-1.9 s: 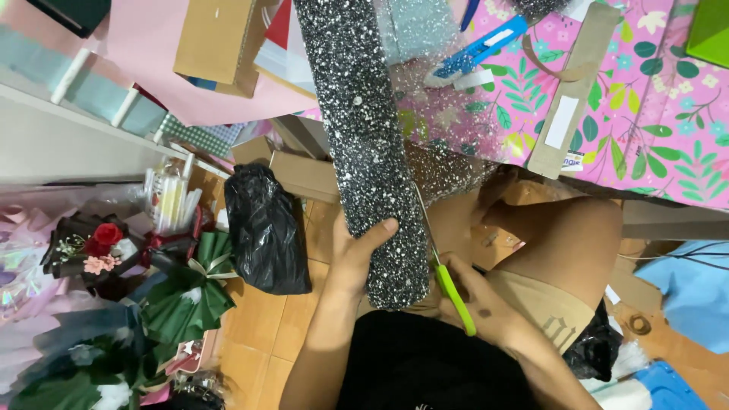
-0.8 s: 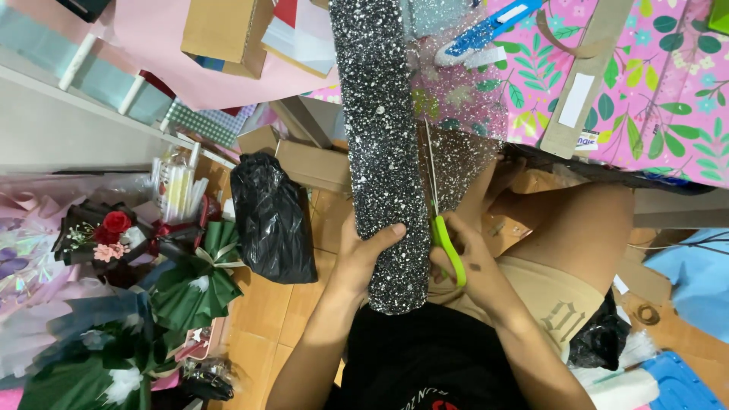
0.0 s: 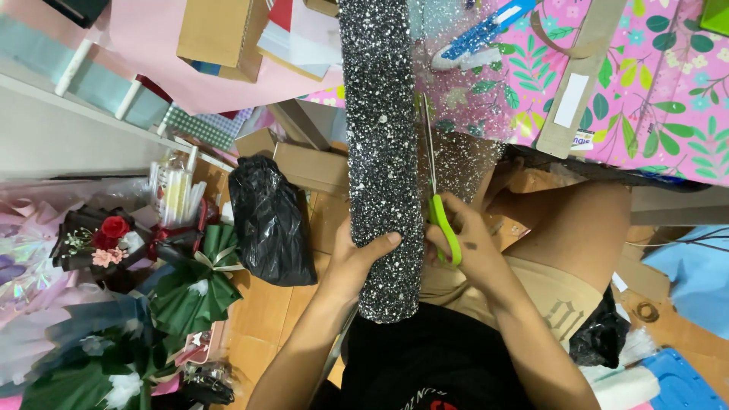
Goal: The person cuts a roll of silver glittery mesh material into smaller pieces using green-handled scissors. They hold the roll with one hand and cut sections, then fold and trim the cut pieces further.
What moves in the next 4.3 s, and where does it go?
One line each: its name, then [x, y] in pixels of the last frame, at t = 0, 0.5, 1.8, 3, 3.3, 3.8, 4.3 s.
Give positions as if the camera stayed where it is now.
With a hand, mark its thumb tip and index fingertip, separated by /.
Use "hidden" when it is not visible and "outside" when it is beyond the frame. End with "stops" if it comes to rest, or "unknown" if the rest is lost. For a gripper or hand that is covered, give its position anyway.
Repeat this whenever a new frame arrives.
roll of silver glittery mesh: [382, 137] [374, 136] [370, 150] [370, 152] [377, 160] [364, 163] [349, 162]
green-handled scissors: [435, 196] [426, 190] [414, 162] [417, 129] [418, 115] [419, 116] [405, 98]
left hand: [407, 236]/[389, 207] [407, 229]/[381, 206] [391, 258]/[381, 229] [386, 261]/[379, 230] [385, 268]/[378, 239] [375, 276]/[371, 246] [362, 283]/[358, 243]
right hand: [425, 230]/[421, 212] [417, 221]/[413, 205] [401, 197]/[401, 180] [404, 156]/[402, 153] [405, 143]/[401, 140] [408, 151]/[404, 134] [396, 134]/[396, 120]

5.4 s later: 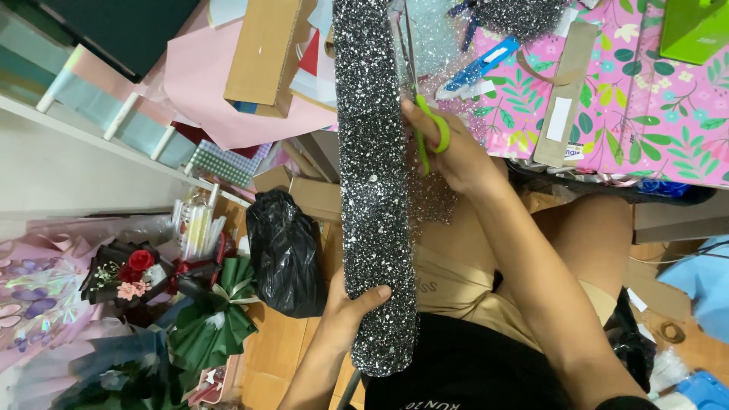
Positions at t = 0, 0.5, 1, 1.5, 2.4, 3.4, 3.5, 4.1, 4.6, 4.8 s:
roll of silver glittery mesh: [374, 177] [370, 177] [377, 179] [373, 2] [363, 78] stops
green-handled scissors: [418, 97] [409, 77] [420, 46] [466, 43] [643, 82] [628, 112] stops
piece of silver glittery mesh: hidden hidden hidden [440, 105] [464, 105] [470, 190] [466, 203] [433, 205] [510, 276] [625, 361]
left hand: [386, 288]/[382, 255] [384, 285]/[379, 253] [388, 287]/[383, 256] [364, 77]/[338, 18] [451, 129]/[448, 110] [445, 219]/[433, 152] [440, 233]/[430, 167] [408, 232]/[400, 181] [479, 298]/[476, 234] [558, 387]/[545, 275]
right hand: [401, 107]/[409, 125] [393, 85]/[410, 112] [400, 54]/[413, 80] [435, 60]/[442, 64] [621, 130]/[655, 98] unknown

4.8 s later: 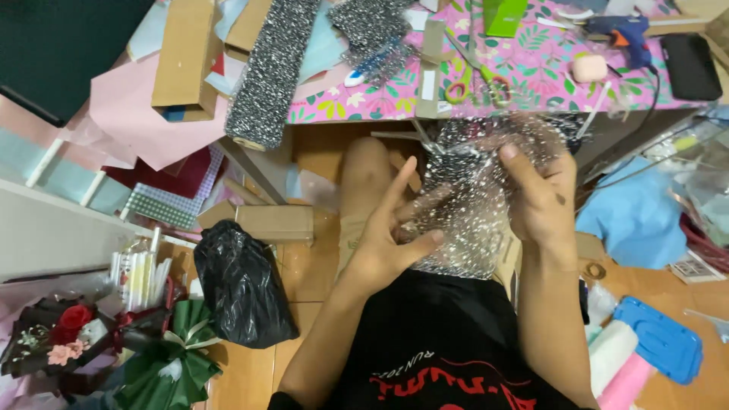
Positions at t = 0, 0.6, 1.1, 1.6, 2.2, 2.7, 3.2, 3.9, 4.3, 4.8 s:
piece of silver glittery mesh: [473, 199] [492, 169] [437, 243] [444, 237] [437, 218] [498, 220] [483, 213] [466, 218] [484, 238] [475, 237]
left hand: [441, 240]/[412, 160] [449, 239]/[460, 231] [425, 216]/[438, 214] [413, 210]/[430, 214] [438, 226]/[437, 216] [442, 259]/[441, 256] [431, 226]/[431, 221] [416, 207]/[415, 209] [457, 223]/[457, 222] [451, 221]/[446, 223]
right hand: [506, 147]/[514, 123] [663, 67]/[680, 45] [487, 284]/[440, 242] [483, 278]/[443, 231] [483, 216]/[470, 193] [552, 188]/[557, 176] [553, 208]/[546, 185] [522, 207]/[528, 210] [544, 240]/[570, 221] [509, 232]/[521, 212]

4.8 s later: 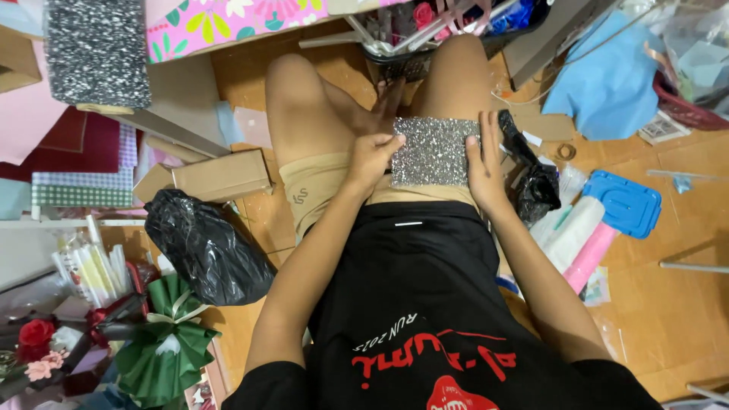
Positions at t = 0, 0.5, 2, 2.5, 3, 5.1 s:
green-handled scissors: outside outside outside outside outside [427, 116]
piece of silver glittery mesh: [434, 151] [445, 151] [463, 154] [460, 143] [453, 137] [318, 77]
left hand: [404, 136]/[400, 139] [407, 140]/[400, 131] [456, 122]/[463, 112] [435, 125]/[446, 118] [413, 104]/[420, 129] [300, 94]/[325, 107]
right hand: [470, 138]/[483, 110] [498, 139]/[504, 135] [473, 122]/[484, 117] [487, 126]/[524, 77] [453, 145]/[462, 132] [473, 88]/[457, 92]

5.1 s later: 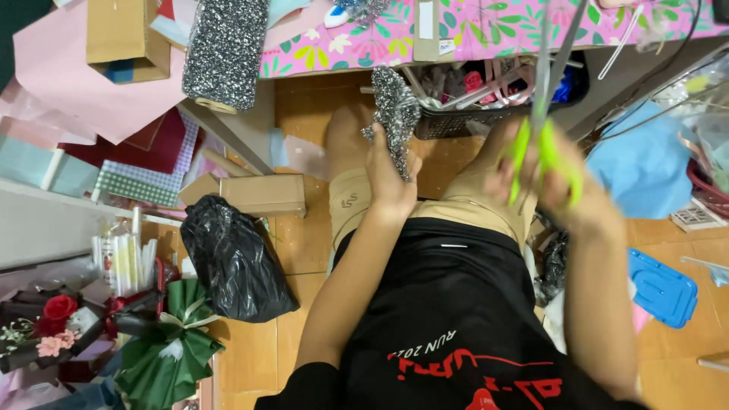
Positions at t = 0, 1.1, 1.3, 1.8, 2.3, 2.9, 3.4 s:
green-handled scissors: [538, 125] [471, 180] [484, 180] [477, 190] [492, 188] [478, 201] [494, 198]
piece of silver glittery mesh: [394, 112] [421, 118] [420, 114] [413, 111] [441, 121] [428, 121] [452, 136]
left hand: [375, 123]/[395, 137] [382, 103]/[408, 122] [381, 102]/[402, 128] [366, 101]/[378, 136] [397, 103]/[405, 141] [381, 104]/[385, 142] [412, 116]/[397, 149]
right hand: [537, 134]/[523, 134] [507, 212]/[452, 195] [517, 215]/[464, 190] [487, 239]/[457, 218] [531, 237]/[467, 215] [507, 259]/[452, 235] [525, 250]/[464, 224]

